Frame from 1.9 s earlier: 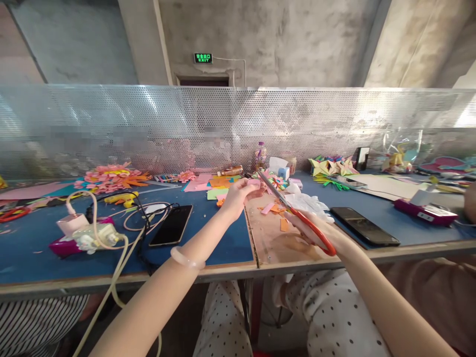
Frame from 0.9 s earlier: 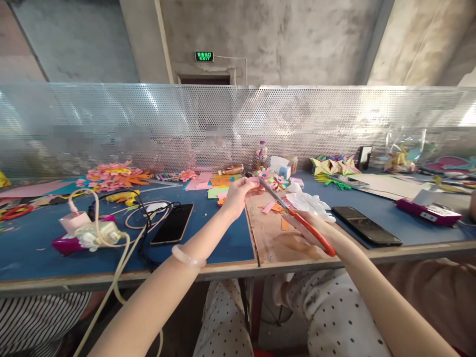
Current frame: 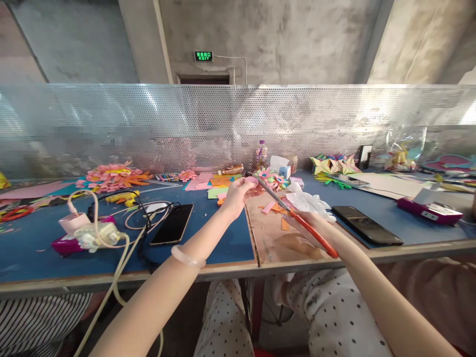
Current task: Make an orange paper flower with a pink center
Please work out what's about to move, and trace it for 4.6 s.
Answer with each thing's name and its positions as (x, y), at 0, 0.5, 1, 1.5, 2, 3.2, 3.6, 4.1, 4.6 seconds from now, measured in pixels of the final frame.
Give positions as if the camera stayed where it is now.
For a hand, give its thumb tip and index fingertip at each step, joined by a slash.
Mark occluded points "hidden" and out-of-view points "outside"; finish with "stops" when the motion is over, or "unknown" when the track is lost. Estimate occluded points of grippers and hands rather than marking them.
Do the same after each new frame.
right hand: (283, 218)/(288, 228) (283, 217)/(293, 228) (280, 215)/(290, 224) (288, 211)/(298, 226) (284, 216)/(299, 228) (286, 217)/(300, 229) (285, 217)/(302, 227) (284, 217)/(302, 227) (285, 218)/(297, 228)

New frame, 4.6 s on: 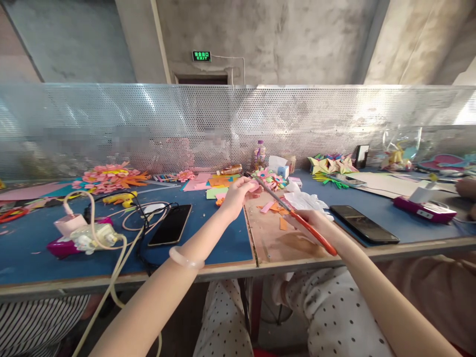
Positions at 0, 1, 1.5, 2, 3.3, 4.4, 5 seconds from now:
right hand: (284, 218)/(295, 228) (278, 211)/(293, 228) stops

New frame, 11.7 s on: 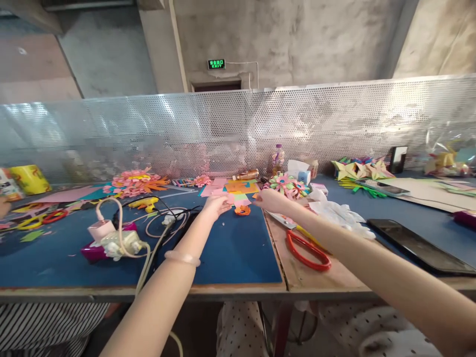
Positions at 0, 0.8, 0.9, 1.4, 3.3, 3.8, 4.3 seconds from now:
orange paper flower: (242, 210) (242, 203) (242, 203) (243, 203) (247, 219) stops
yellow hot glue gun: (145, 203) (145, 203) (145, 203) (145, 203) hidden hidden (201, 161)
left hand: (228, 191)/(229, 192) (243, 201)/(246, 196) (243, 202)/(247, 195) (242, 197)/(245, 194) unknown
right hand: (255, 204)/(258, 203) (244, 194)/(246, 194) (245, 193)/(247, 194) (245, 193)/(247, 193) (257, 227)/(248, 231) (256, 224)/(250, 228) (252, 189)/(247, 188)

